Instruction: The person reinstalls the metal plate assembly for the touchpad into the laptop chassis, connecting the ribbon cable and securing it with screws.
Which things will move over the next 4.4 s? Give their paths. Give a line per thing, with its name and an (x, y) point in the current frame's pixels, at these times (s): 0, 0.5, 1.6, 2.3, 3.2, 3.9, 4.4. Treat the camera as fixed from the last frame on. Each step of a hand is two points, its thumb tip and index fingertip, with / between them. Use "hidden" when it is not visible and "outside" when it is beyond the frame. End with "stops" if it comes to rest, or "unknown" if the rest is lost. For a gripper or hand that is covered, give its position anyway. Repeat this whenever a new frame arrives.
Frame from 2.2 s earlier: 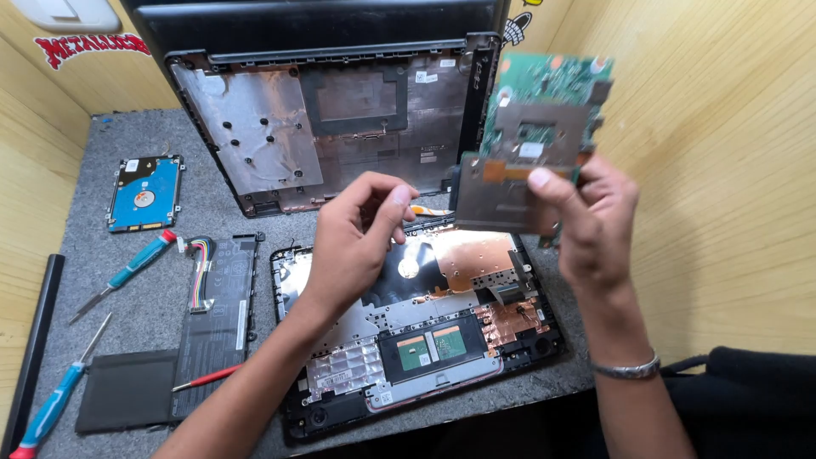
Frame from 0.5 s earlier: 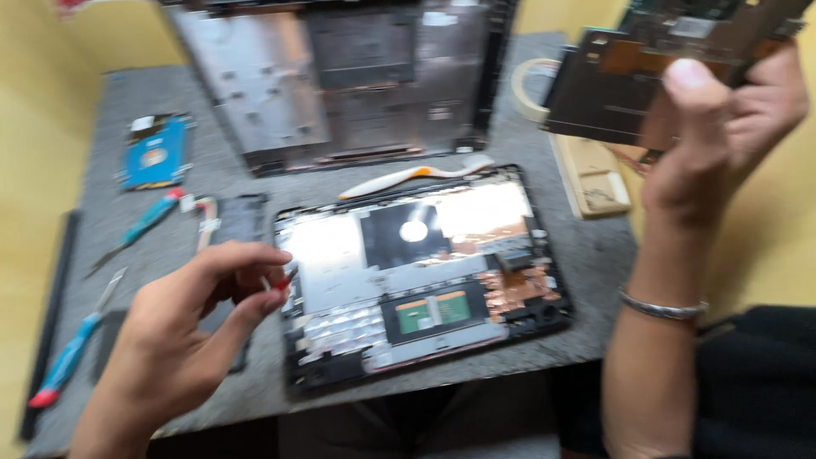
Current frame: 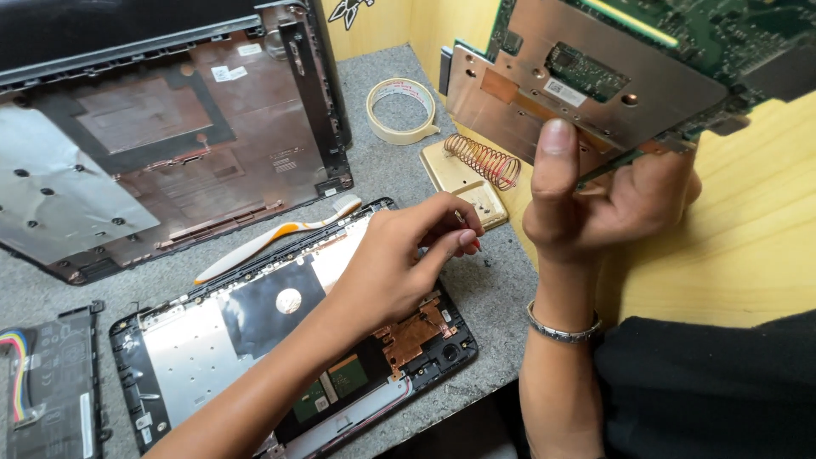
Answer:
green motherboard with metal plate: (612, 77) (601, 82) (602, 87) (606, 91) (605, 95) (509, 66) (321, 289)
small red screwdriver: (469, 237) (478, 245) (471, 244) (470, 237) (472, 237) (439, 259) (188, 304)
left hand: (466, 237)/(473, 238) (476, 241)/(483, 244) (470, 241)/(475, 242) (468, 235)/(476, 236) (468, 234)/(475, 238) (431, 248)/(437, 256) (158, 306)/(173, 293)
right hand: (563, 128)/(613, 101) (561, 130)/(615, 105) (566, 136)/(608, 118) (565, 139)/(612, 120) (567, 142)/(610, 128) (503, 122)/(508, 116) (319, 288)/(314, 283)

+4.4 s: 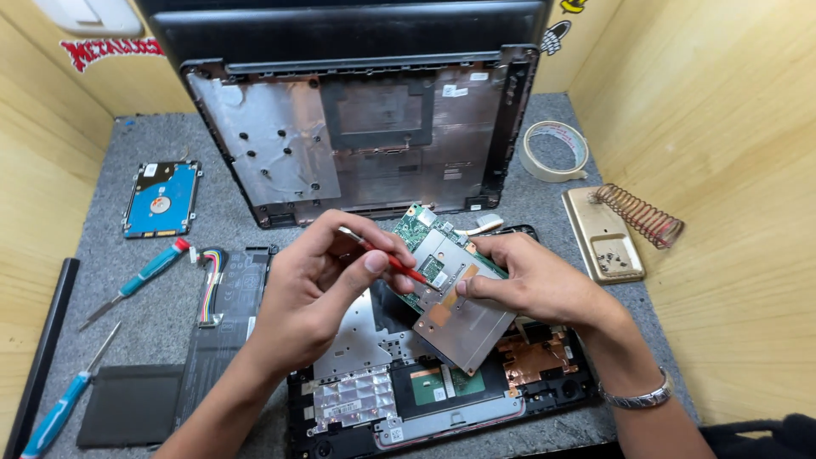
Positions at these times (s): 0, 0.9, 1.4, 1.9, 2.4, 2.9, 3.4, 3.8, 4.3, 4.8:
green motherboard with metal plate: (455, 287) (452, 302) (446, 295) (444, 296) (446, 302) (445, 303) (446, 304) (446, 307) (451, 321) (456, 325)
small red screwdriver: (395, 264) (401, 272) (403, 268) (406, 264) (409, 266) (408, 266) (406, 266) (412, 271) (449, 271) (445, 273)
left hand: (382, 258)/(391, 252) (398, 266)/(408, 266) (403, 264)/(410, 265) (403, 259)/(409, 259) (409, 259)/(415, 258) (407, 258)/(411, 258) (404, 256)/(410, 259) (413, 269)/(419, 267) (445, 279)/(457, 274) (467, 289)/(467, 273)
right hand: (456, 286)/(448, 280) (449, 296)/(432, 240) (444, 287)/(431, 237) (439, 283)/(430, 263) (441, 282)/(435, 279) (437, 290)/(434, 282) (440, 292)/(439, 288) (449, 295)/(439, 297) (439, 287)/(456, 288) (439, 297)/(455, 287)

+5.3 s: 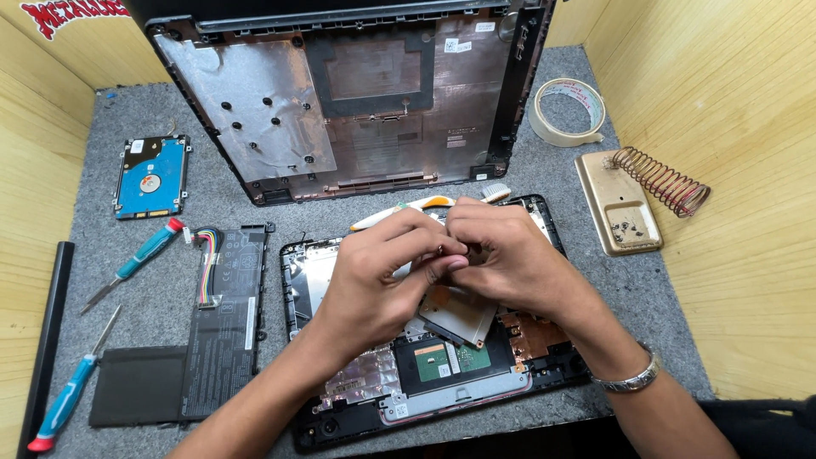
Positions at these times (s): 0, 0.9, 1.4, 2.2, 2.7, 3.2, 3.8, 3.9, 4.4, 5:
green motherboard with metal plate: (456, 310) (460, 313) (451, 309) (455, 297) (450, 296) (446, 295) (452, 302) (452, 306) (460, 312) (453, 311)
small red screwdriver: (445, 252) (450, 254) (437, 260) (510, 223) (431, 252) (426, 255) (445, 246) (446, 256) (449, 265) (574, 239)
left hand: (460, 258)/(454, 259) (456, 258)/(466, 247) (439, 257)/(460, 264) (510, 201)/(512, 219) (429, 235)/(432, 252) (426, 241)/(431, 253) (436, 254)/(452, 259) (449, 259)/(452, 253) (448, 263)/(465, 275) (580, 218)/(592, 225)
right hand: (434, 261)/(463, 265) (432, 263)/(464, 266) (436, 274)/(456, 280) (446, 280)/(481, 257) (443, 280)/(428, 254) (441, 280)/(425, 255) (433, 265)/(466, 272) (433, 271)/(464, 274) (442, 276)/(471, 279) (439, 285)/(445, 267)

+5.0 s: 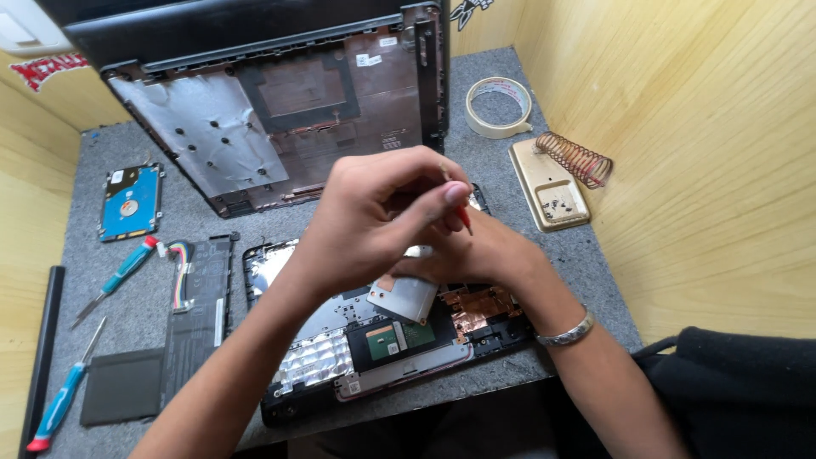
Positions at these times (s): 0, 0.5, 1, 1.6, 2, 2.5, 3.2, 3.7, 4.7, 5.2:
green motherboard with metal plate: (402, 293) (363, 257) (365, 251) (394, 267) stops
small red screwdriver: (458, 207) (595, 251) (592, 243) (349, 220) (346, 214) (355, 216) stops
left hand: (458, 187)/(472, 193) (596, 239)/(595, 255) (587, 231)/(604, 235) (328, 198)/(352, 206) (324, 196)/(351, 204) (336, 201)/(360, 206) (339, 200)/(364, 208) (341, 200)/(365, 206) (341, 203)/(365, 209) (344, 207)/(367, 210)
right hand: (385, 269)/(394, 254) (377, 288)/(394, 273) (392, 273)/(399, 270) (420, 200)/(407, 196) (412, 201)/(397, 200) (411, 205)/(396, 203) (408, 210)/(395, 211) (409, 233)/(394, 235) (417, 235)/(396, 237) (417, 235)/(397, 240)

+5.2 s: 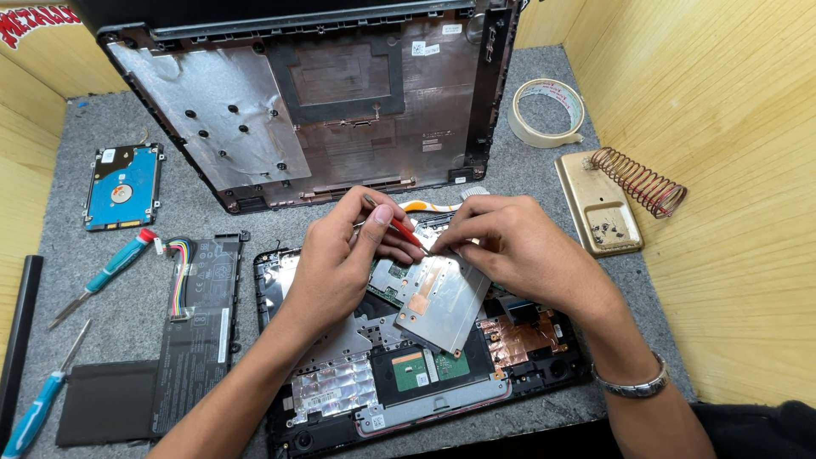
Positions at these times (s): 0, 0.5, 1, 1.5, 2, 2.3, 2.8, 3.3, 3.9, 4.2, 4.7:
green motherboard with metal plate: (431, 286) (434, 285) (439, 292) (442, 294) (436, 293) (437, 293) (439, 296) (437, 295) (440, 292) (441, 291) (447, 308)
small red screwdriver: (399, 227) (404, 230) (428, 237) (432, 237) (416, 230) (413, 231) (420, 238) (423, 237) (426, 241) (427, 239) (437, 233)
left hand: (385, 213)/(407, 217) (393, 217)/(413, 218) (417, 232)/(446, 224) (420, 229)/(448, 234) (400, 219)/(430, 225) (399, 218)/(426, 226) (413, 231)/(440, 235) (416, 237)/(443, 235) (417, 232)/(444, 233) (418, 234)/(444, 235) (449, 238)/(461, 219)
right hand: (458, 247)/(436, 251) (458, 247)/(436, 251) (457, 252)/(441, 247) (447, 248)/(431, 239) (438, 263)/(434, 255) (434, 263)/(434, 257) (442, 261)/(438, 255) (444, 262)/(438, 252) (459, 250)/(441, 247) (460, 250)/(441, 245) (445, 253)/(448, 249)

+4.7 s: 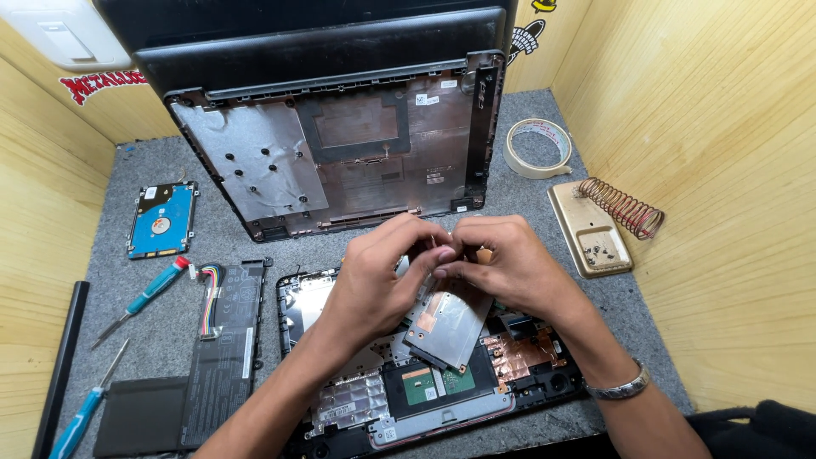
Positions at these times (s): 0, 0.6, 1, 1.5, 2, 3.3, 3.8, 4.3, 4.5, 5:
green motherboard with metal plate: (446, 316) (458, 315) (459, 311) (457, 317) (455, 322) (460, 322) (463, 326) (464, 326) (464, 326) (439, 305)
small red screwdriver: (435, 246) (453, 257) (443, 239) (458, 238) (459, 254) (457, 247) (465, 254) (465, 256) (459, 256) (425, 217)
left hand: (445, 250)/(455, 233) (457, 255)/(480, 249) (446, 236)/(468, 232) (461, 240)/(475, 245) (460, 247)/(474, 248) (467, 251)/(471, 246) (469, 256)/(478, 244) (471, 259)/(479, 252) (469, 258)/(479, 260) (425, 210)/(439, 211)
right hand: (443, 266)/(446, 263) (441, 273)/(447, 275) (444, 268)/(437, 265) (440, 270)/(452, 270) (439, 274)/(448, 278) (442, 271)/(464, 275) (446, 274)/(471, 280) (451, 271)/(460, 273) (454, 272)/(465, 274) (449, 293)/(441, 259)

